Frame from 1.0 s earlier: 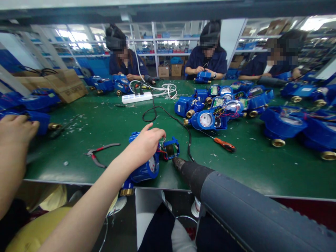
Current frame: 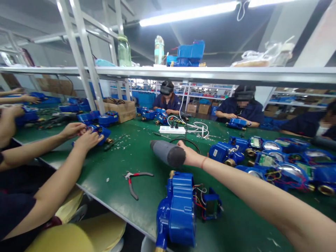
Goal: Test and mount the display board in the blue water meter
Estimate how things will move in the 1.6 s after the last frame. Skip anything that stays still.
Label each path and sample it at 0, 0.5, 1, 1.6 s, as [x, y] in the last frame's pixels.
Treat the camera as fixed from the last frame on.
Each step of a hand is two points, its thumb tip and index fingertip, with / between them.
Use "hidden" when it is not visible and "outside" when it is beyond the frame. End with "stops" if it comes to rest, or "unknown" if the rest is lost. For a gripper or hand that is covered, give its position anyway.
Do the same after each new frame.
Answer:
gray heat gun: [167, 152] [157, 157] stops
display board in blue holder: [212, 205] [212, 205] [209, 204] [211, 217]
right hand: [172, 158]/[173, 152] [173, 159]/[170, 152] [222, 197]/[209, 192] [230, 201]/[232, 217]

